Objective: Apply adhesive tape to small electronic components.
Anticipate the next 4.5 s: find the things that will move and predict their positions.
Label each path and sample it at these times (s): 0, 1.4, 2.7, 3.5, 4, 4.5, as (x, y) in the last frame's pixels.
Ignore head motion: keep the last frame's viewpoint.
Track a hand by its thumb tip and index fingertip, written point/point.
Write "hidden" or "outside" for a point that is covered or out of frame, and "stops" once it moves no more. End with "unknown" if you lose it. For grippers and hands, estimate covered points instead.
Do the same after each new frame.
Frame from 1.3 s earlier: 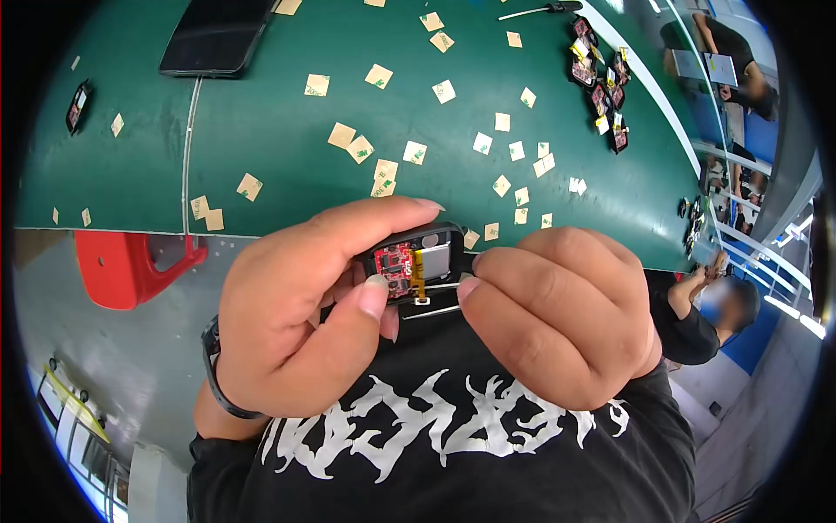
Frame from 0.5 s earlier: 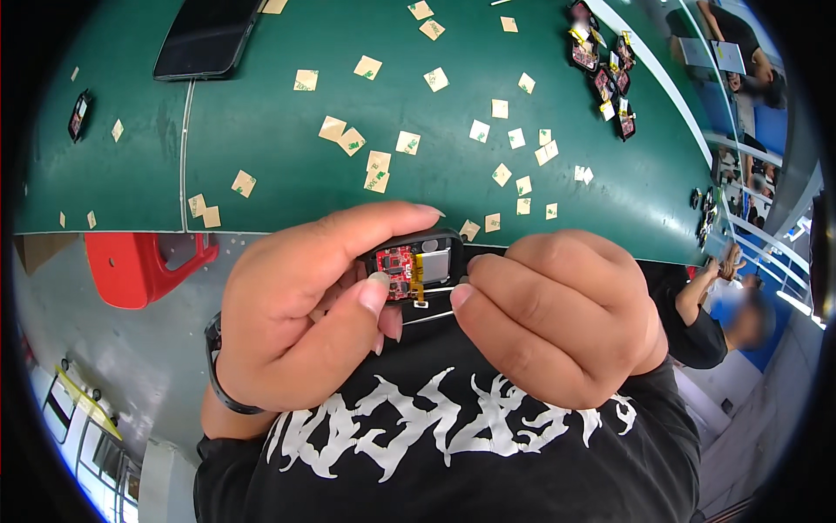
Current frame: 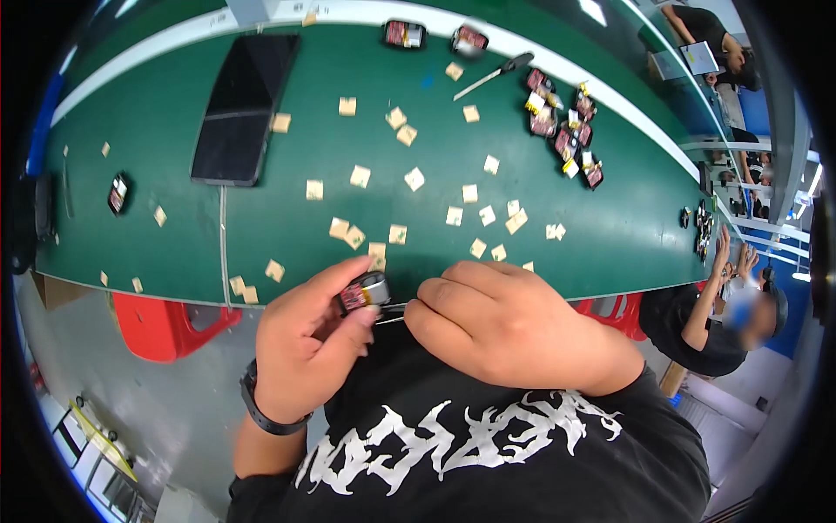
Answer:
open black smartwatch case: (364, 293) (135, 215) stops
open black smartwatch case: (542, 120) (511, 172) (553, 253) (550, 279) (530, 288) (501, 279)
metal tweezers: (393, 312) hidden (550, 256) (543, 279) (556, 287) (516, 291)
square tan tape backing paper: hidden hidden (537, 244) (536, 276) (531, 290) (506, 298)
left hand: (364, 314)/(367, 263) (402, 259)/(392, 202) (529, 267)/(537, 220) (530, 284)/(526, 225) (521, 295)/(512, 232) (484, 280)/(495, 233)
right hand: (447, 333)/(434, 311) (496, 182)/(504, 180) (558, 269)/(573, 268) (553, 291)/(568, 283) (538, 289)/(543, 260) (515, 289)/(517, 273)

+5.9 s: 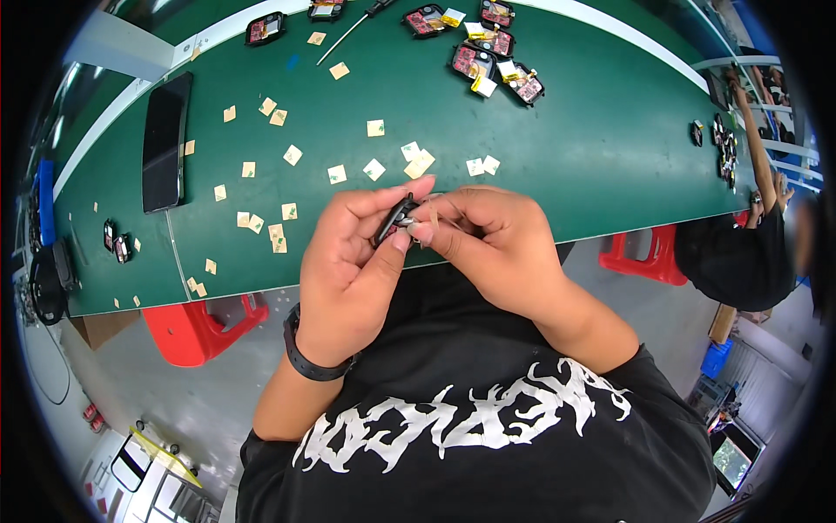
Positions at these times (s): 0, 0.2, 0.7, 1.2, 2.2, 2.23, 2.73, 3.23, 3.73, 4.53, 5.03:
open black smartwatch case: (395, 222) (397, 219) (401, 222) (403, 232) (403, 261) (402, 262) (407, 281) (409, 284) (408, 282) (394, 245) (388, 272)
metal tweezers: hidden hidden hidden (459, 202) (483, 259) (495, 270) (458, 302) (435, 315) (433, 314) (470, 285) (419, 307)
square tan tape backing paper: hidden hidden hidden (436, 198) (489, 249) (489, 249) hidden hidden hidden hidden hidden
left hand: (399, 233)/(402, 194) (398, 236)/(400, 199) (393, 238)/(392, 207) (402, 246)/(409, 213) (385, 279)/(400, 222) (382, 280)/(400, 223) (384, 299)/(392, 225) (384, 305)/(394, 229) (385, 295)/(397, 229) (376, 242)/(390, 209) (350, 284)/(366, 216)
right hand: (423, 233)/(420, 223) (421, 225)/(433, 218) (413, 226)/(459, 210) (410, 229)/(423, 236) (477, 259)/(489, 256) (482, 276)/(501, 266) (496, 294)/(494, 282) (469, 308)/(477, 294) (483, 324)/(477, 304) (494, 281)/(494, 263) (451, 293)/(455, 276)

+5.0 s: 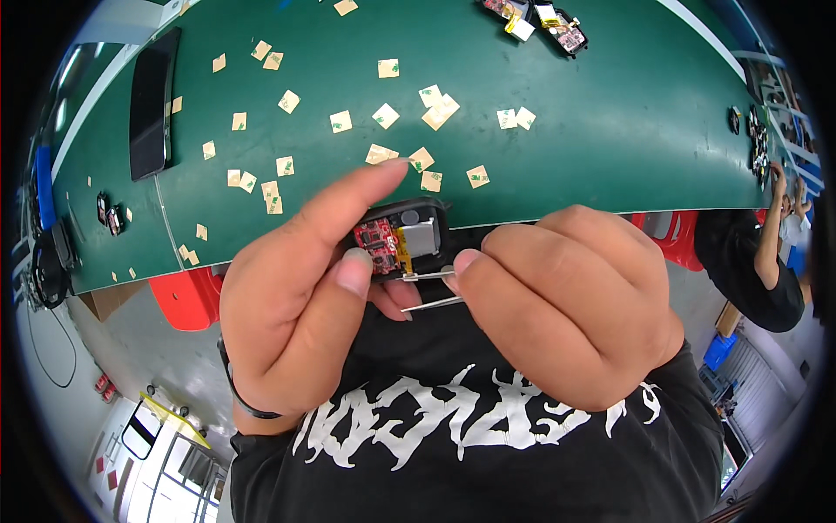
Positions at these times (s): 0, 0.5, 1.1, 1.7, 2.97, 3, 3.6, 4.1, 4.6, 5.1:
open black smartwatch case: (400, 239) (371, 257) (321, 238) (149, 251) (133, 235) stops
open black smartwatch case: outside outside outside outside (336, 170) (332, 169) (355, 171) (335, 170) (325, 171) (321, 184)
metal tweezers: (438, 289) (401, 294) (398, 297) outside hidden hidden (397, 163) (408, 167) (459, 155) (438, 183)
square tan tape backing paper: hidden hidden hidden hidden (364, 169) (361, 168) (368, 164) (388, 162) (443, 149) (418, 184)
left hand: (352, 258)/(374, 170) (338, 279)/(361, 195) (306, 259)/(323, 192) (152, 250)/(148, 241) (338, 183)/(359, 115) (341, 185)/(360, 118) (361, 186)/(357, 134) (348, 182)/(352, 129) (351, 186)/(350, 126) (353, 192)/(359, 144)
right hand: (477, 272)/(486, 253) (459, 290)/(447, 265) (469, 285)/(453, 259) outside (389, 213)/(368, 131) (401, 200)/(383, 126) (420, 179)/(425, 160) (404, 185)/(420, 161) (388, 179)/(398, 176) (380, 196)/(391, 190)

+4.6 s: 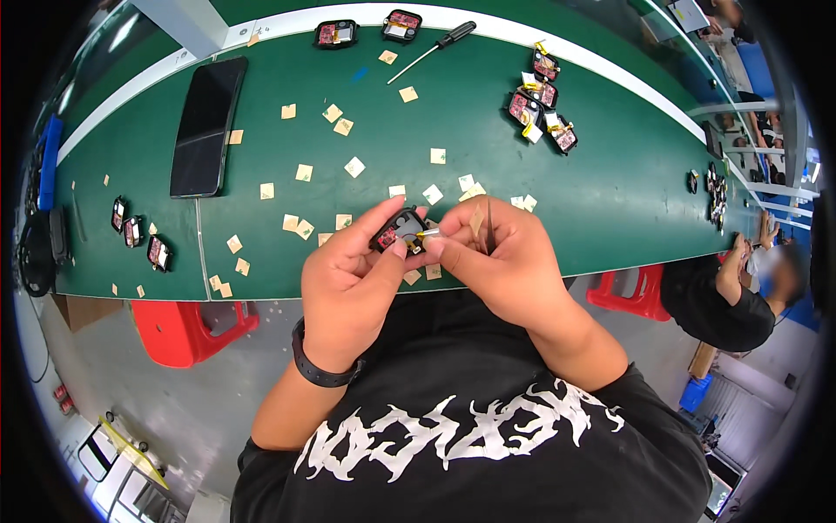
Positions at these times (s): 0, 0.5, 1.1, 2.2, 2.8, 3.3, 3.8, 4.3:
open black smartwatch case: (398, 231) (398, 241) (389, 230) (403, 247) (422, 289) (226, 246) (147, 243) (129, 235)
open black smartwatch case: (524, 110) (524, 110) (524, 110) (524, 110) (524, 110) (524, 110) (526, 111) (475, 153)
metal tweezers: (489, 229) (472, 249) (464, 237) (465, 222) (502, 261) (541, 170) (560, 117) (472, 167)
square tan tape backing paper: (477, 224) (457, 249) (455, 226) (452, 210) (496, 241) (477, 211) (462, 189) (451, 173)
left hand: (401, 246)/(403, 197) (405, 251)/(413, 213) (393, 247)/(400, 199) (406, 255)/(401, 216) (394, 307)/(415, 241) (228, 255)/(221, 228) (154, 231)/(136, 229) (305, 243)/(315, 223)
right hand: (434, 243)/(440, 242) (427, 256)/(435, 252) (419, 235)/(418, 238) (411, 241)/(426, 244) (437, 286)/(457, 275) (457, 221)/(453, 218) (537, 128)/(553, 96) (486, 172)/(488, 156)

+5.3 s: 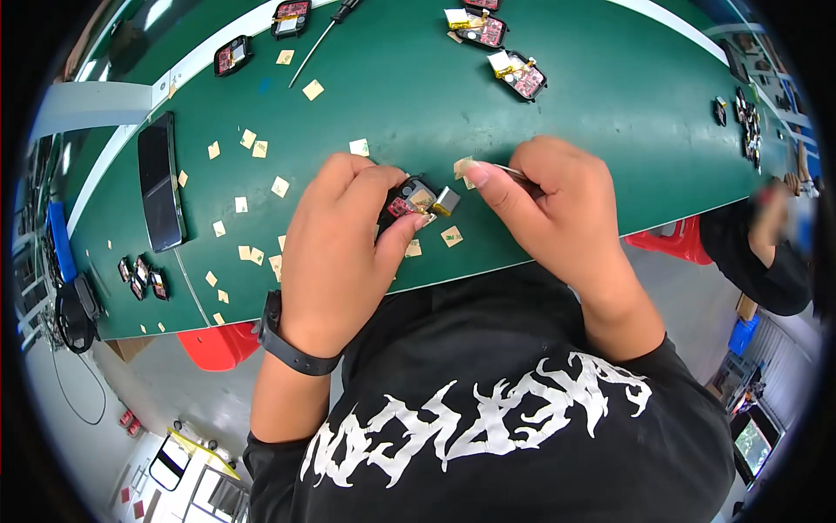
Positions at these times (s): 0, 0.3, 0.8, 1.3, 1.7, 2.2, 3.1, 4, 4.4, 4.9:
open black smartwatch case: (413, 201) (409, 197) (427, 206) (419, 208) (411, 205) (408, 204) (407, 197) (403, 225) (366, 252) (342, 292)
metal tweezers: (507, 171) (482, 192) (456, 209) (447, 212) (502, 210) (493, 225) hidden (461, 182) (450, 228) (435, 291)
square tan tape backing paper: (421, 199) (419, 191) (432, 199) (424, 202) (479, 192) (477, 208) (449, 182) (445, 157) (467, 226) hidden
left hand: (400, 218)/(392, 179) (411, 216)/(396, 183) (430, 220)/(414, 171) (418, 216)/(413, 173) (412, 217)/(411, 173) (408, 209)/(412, 181) (416, 210)/(424, 175) (421, 228)/(423, 188) (381, 254)/(389, 211) (356, 307)/(364, 215)
right hand: (484, 178)/(516, 186) (493, 204)/(506, 198) (496, 228)/(491, 216) (473, 226)/(473, 212) (452, 230)/(462, 232) (461, 224)/(466, 205) (441, 204)/(439, 193) (417, 206)/(440, 207) (460, 243)/(488, 245) (455, 290)/(448, 272)

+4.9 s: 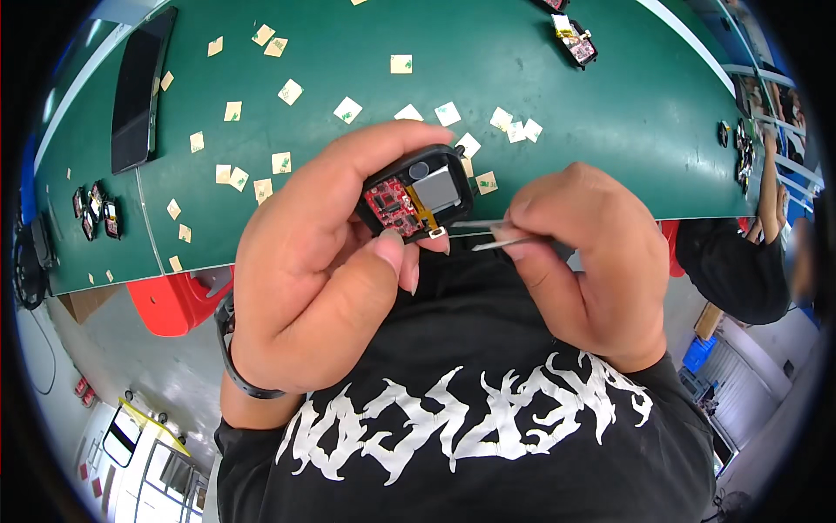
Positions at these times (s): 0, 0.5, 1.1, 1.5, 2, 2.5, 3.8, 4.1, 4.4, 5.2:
open black smartwatch case: (415, 195) (370, 200) (351, 200) (367, 205) (366, 213) (308, 218) (125, 215) stops
open black smartwatch case: (577, 46) (577, 46) (577, 46) (577, 46) (577, 46) (577, 46) (446, 86) (441, 105) (429, 124) (462, 132)
metal tweezers: (489, 234) (494, 242) (432, 266) (416, 258) (406, 253) (364, 254) hidden (596, 85) (580, 117) (598, 140)
square tan tape backing paper: hidden hidden hidden hidden hidden hidden (475, 29) (484, 75) (480, 94) (564, 122)
left hand: (393, 240)/(415, 126) (382, 207)/(393, 142) (324, 229)/(348, 128) (346, 269)/(359, 128) (344, 246)/(331, 116) (304, 258)/(330, 178) (428, 24)/outside (476, 123)/(530, 109) (472, 153)/(542, 152) (537, 144)/(530, 55)
right hand: (505, 238)/(521, 207) (522, 239)/(526, 213) (489, 239)/(479, 220) (459, 236)/(461, 211) (455, 231)/(452, 217) (446, 255)/(439, 238) (491, 117)/(533, 33) (582, 104)/(577, 69) (579, 132)/(589, 107) (572, 158)/(575, 122)

